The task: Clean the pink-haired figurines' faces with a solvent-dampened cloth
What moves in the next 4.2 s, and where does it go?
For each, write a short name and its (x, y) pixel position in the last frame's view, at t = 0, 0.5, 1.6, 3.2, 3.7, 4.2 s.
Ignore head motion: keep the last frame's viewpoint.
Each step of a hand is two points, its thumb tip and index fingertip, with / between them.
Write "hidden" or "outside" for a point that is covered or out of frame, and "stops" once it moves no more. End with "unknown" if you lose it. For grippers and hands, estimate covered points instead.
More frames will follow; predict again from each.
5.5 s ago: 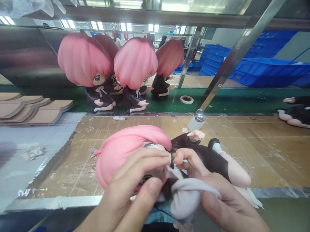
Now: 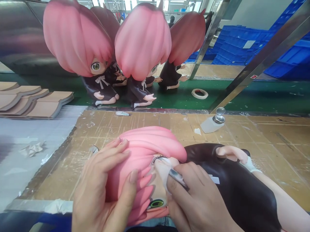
pink-haired figurine in black dress: (180, 169) (181, 168) (183, 167) (183, 170) (188, 184) (218, 230)
stained white cloth: (167, 173) (162, 170) (169, 169) (179, 171) (202, 220) hidden
left hand: (129, 171)/(128, 153) (139, 175)/(132, 157) (127, 168)/(126, 151) (128, 168)/(124, 152) (121, 188)/(126, 178) unknown
right hand: (172, 185)/(164, 182) (169, 186)/(163, 183) (172, 185)/(168, 181) (182, 183)/(176, 179) unknown

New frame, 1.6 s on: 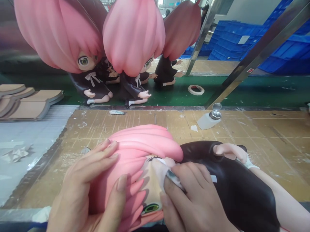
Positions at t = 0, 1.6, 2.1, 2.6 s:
pink-haired figurine in black dress: (178, 169) (178, 172) (184, 189) outside
stained white cloth: (164, 171) (174, 172) (199, 229) hidden
left hand: (117, 173)/(114, 155) (118, 173)/(113, 156) (107, 199)/(111, 189) unknown
right hand: (167, 189)/(163, 185) (178, 185)/(171, 181) unknown

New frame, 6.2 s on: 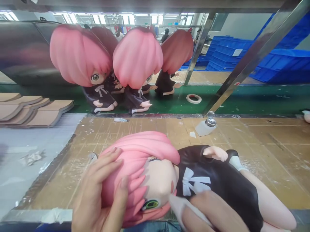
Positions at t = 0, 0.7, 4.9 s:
pink-haired figurine in black dress: (174, 177) (169, 171) (197, 229)
stained white cloth: (183, 209) (164, 170) hidden
right hand: (180, 193)/(168, 187) (167, 181)/(155, 167) unknown

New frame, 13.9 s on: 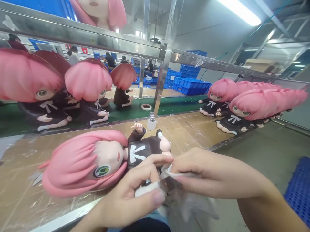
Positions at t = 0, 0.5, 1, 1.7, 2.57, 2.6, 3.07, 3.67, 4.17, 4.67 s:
stained white cloth: (186, 193) (170, 169) (163, 179) (169, 175) (148, 181) (151, 181) (172, 181) (169, 209) (179, 201) (178, 200)
small blade with white-wrapped handle: (149, 189) (147, 184) (134, 195) (138, 197) (113, 166) (110, 168) (132, 185) (156, 204) (163, 204) (162, 216)
left hand: (160, 198)/(151, 202) (149, 186)/(147, 197) (143, 198)/(139, 206) (147, 193)/(145, 205) (121, 167)/(124, 164) (119, 168)/(122, 165) unknown
right hand: (174, 183)/(184, 193) (167, 175)/(163, 173) (161, 169)/(160, 176) (168, 166)/(165, 171) (163, 178)/(152, 181) (165, 175)/(154, 178) (180, 184)/(166, 173) (209, 212)/(198, 207) (187, 191)/(185, 203) (181, 186)/(181, 198)

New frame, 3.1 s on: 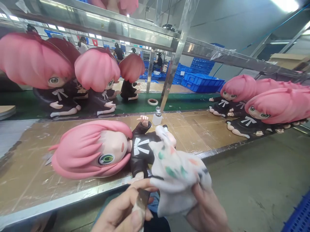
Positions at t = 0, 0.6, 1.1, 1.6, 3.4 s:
stained white cloth: (177, 177) (171, 205) (182, 197) (180, 196) (167, 211)
small blade with white-wrapped handle: (134, 175) (157, 197) (165, 198) (163, 209) hidden
right hand: (185, 181)/(170, 168) (212, 213)/(200, 206) (191, 189)/(188, 200) (185, 183)/(184, 195) (173, 202)/(171, 197)

